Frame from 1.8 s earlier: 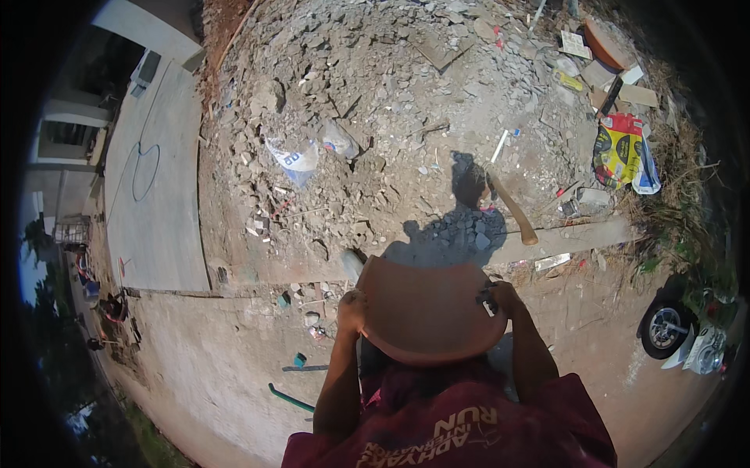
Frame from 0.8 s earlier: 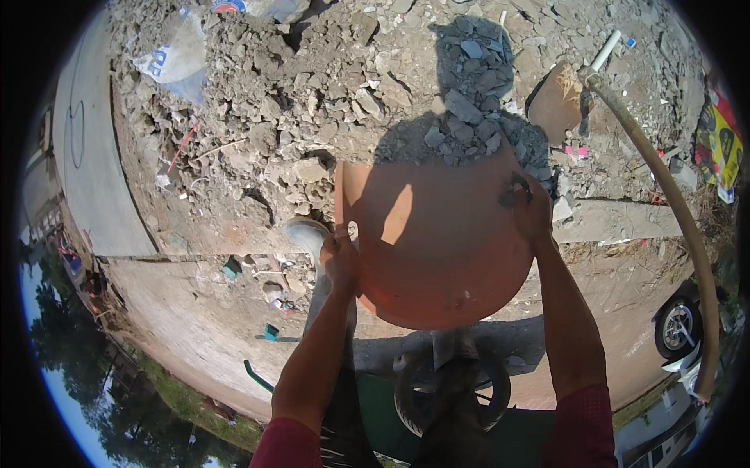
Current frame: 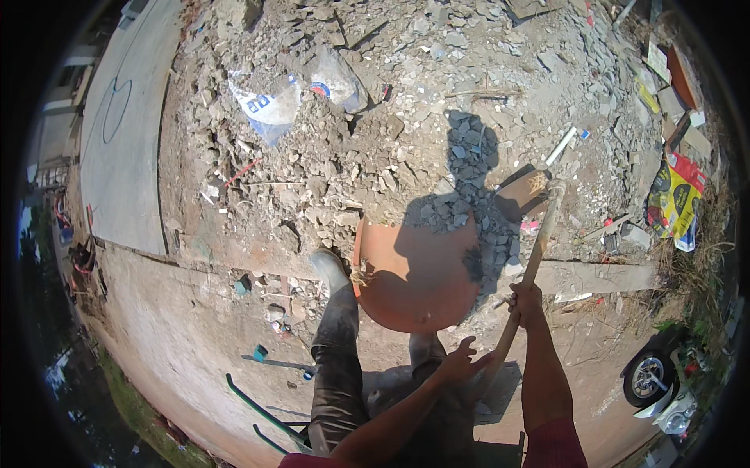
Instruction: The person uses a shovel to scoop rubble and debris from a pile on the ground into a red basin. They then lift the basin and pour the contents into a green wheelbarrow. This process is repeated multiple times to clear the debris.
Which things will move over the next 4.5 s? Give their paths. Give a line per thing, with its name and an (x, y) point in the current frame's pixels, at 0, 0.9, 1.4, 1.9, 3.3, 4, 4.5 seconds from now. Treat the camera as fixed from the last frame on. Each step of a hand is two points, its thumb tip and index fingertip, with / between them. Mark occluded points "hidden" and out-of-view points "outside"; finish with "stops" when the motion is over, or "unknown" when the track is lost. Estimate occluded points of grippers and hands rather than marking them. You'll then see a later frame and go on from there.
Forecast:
wooden-handled hoe (shovel): (534, 263) (285, 205) (267, 212) (326, 222) (345, 239) (395, 306) (297, 227)
left hand: (481, 352)/(467, 340) (333, 256)/(334, 261) (270, 210)/(260, 218) (360, 232)/(347, 236) (371, 243)/(363, 250) (438, 317)/(432, 318) (311, 217)/(315, 226)
right hand: (517, 282)/(522, 286) (356, 310)/(360, 290) (310, 240)/(313, 236) (436, 287)/(436, 275) (457, 309)/(456, 295) (539, 407)/(543, 397) (377, 271)/(380, 261)

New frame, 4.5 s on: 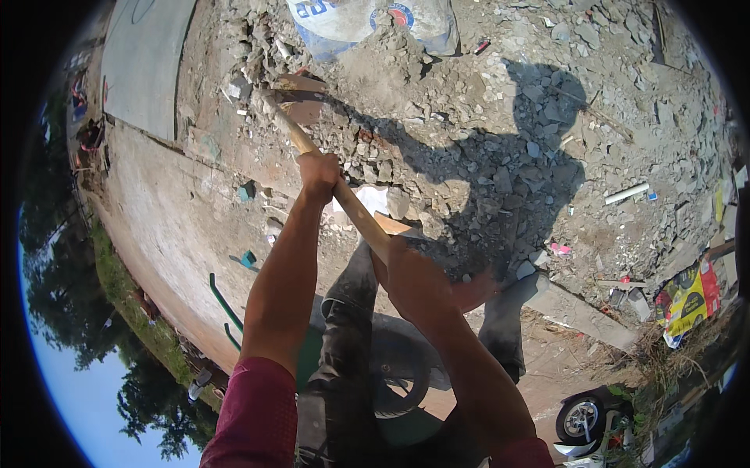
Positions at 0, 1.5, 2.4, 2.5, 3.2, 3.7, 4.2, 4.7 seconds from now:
wooden-handled hoe (shovel): (328, 178) (474, 250) (511, 330) (569, 301) (503, 239) (442, 321) (534, 124) (486, 246)
left hand: (347, 158)/(348, 169) (485, 298)/(473, 270) (350, 368)/(351, 358) (456, 344)/(463, 326) (408, 330)/(407, 307) (313, 419)/(303, 406) (463, 248)/(455, 230) (420, 351)/(413, 337)
right hand: (404, 269)/(412, 257) (422, 418)/(436, 404) (509, 313)/(507, 318) (593, 277)/(590, 282) (501, 218)/(491, 229) (400, 332)/(400, 336) (528, 97)/(533, 115) (476, 232)/(475, 240)

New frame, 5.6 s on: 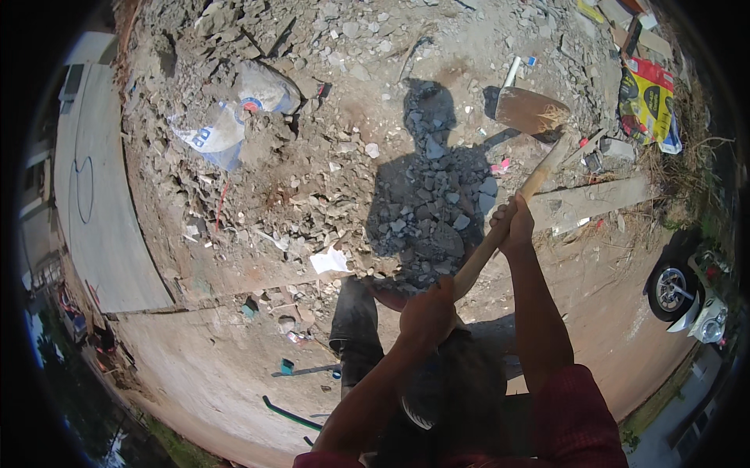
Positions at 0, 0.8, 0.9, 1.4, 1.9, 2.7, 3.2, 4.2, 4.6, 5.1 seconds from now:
wooden-handled hoe (shovel): (511, 215) (455, 213) (453, 214) (411, 229) (413, 320) (353, 256) (409, 346) (405, 259) (433, 319) (496, 309)
left hand: (450, 302)/(443, 293) (408, 284)/(400, 270) (400, 290)/(393, 277) (406, 352)/(390, 342) (365, 445)/(354, 437) (400, 365)/(383, 360) (393, 460)/(385, 454) (435, 376)/(422, 366) (427, 441)/(411, 435) (454, 426)/(437, 414)
right hand: (519, 192)/(512, 199) (457, 190)/(453, 200) (454, 198)/(448, 209) (392, 229)/(396, 238) (388, 339)/(392, 344) (350, 257)/(356, 266) (397, 363)/(401, 370) (399, 267)/(407, 275) (419, 345)/(424, 348) (473, 320)/(477, 322)

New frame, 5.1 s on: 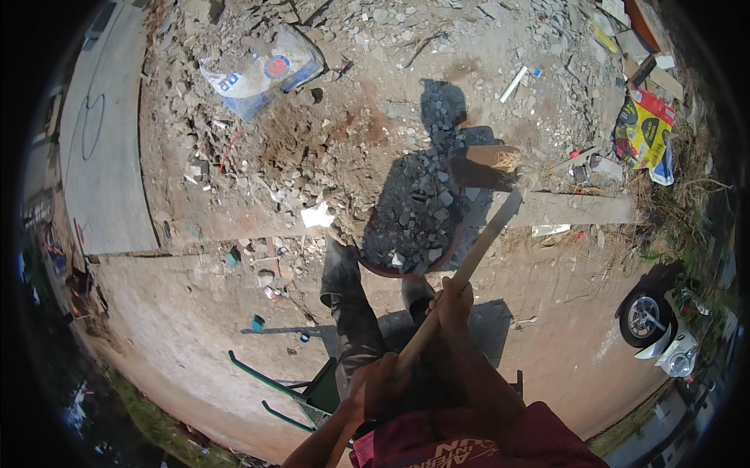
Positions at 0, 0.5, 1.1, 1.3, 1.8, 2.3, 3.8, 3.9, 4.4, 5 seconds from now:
red-orange plastic scoop basin: (409, 227) (409, 227) (405, 219) (406, 220) (402, 222) (407, 275) (362, 426) (361, 420) (362, 414) (370, 448)
wooden-handled hoe (shovel): (468, 267) (547, 146) stops
left hand: (414, 376)/(399, 362) (387, 260)/(379, 265) (348, 232)/(351, 244) (336, 229)/(347, 235) (340, 209)/(354, 214) (310, 268)/(315, 283) (412, 438)/(414, 422) (410, 430)/(414, 411) (413, 424)/(413, 405) (418, 448)/(418, 443)
right hand: (446, 277)/(449, 282) (566, 155)/(571, 144) (469, 199)/(465, 216) (470, 199)/(465, 218) (463, 204)/(461, 217) (492, 273)/(473, 275) (327, 437)/(325, 419) (328, 431)/(323, 414) (330, 421)/(324, 404) (344, 451)/(337, 444)

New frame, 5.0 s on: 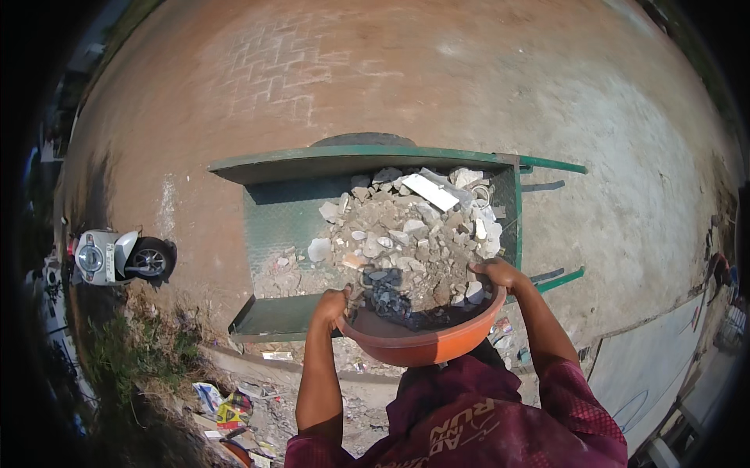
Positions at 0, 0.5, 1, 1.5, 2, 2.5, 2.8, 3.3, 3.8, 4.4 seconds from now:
red-orange plastic scoop basin: (420, 314) (426, 333) (414, 269) (415, 333) (427, 326) (371, 419) (405, 461) (454, 432) (476, 409) (490, 399)
left hand: (349, 287)/(351, 303) (342, 297)/(348, 311) (327, 258)/(337, 259) (335, 329)/(343, 329) (342, 335)/(351, 330) (378, 449)/(376, 443) outside (504, 429)/(499, 425) (517, 404)/(519, 400) (527, 382)/(533, 377)
right hand: (471, 265)/(477, 280) (486, 260)/(490, 269) (479, 218)/(477, 214) (483, 290)/(479, 282) (482, 256)/(483, 262) (331, 375)/(331, 371) (344, 458)/(342, 453) (408, 439)/(406, 434) (431, 418)/(430, 412) (449, 418)/(447, 414)

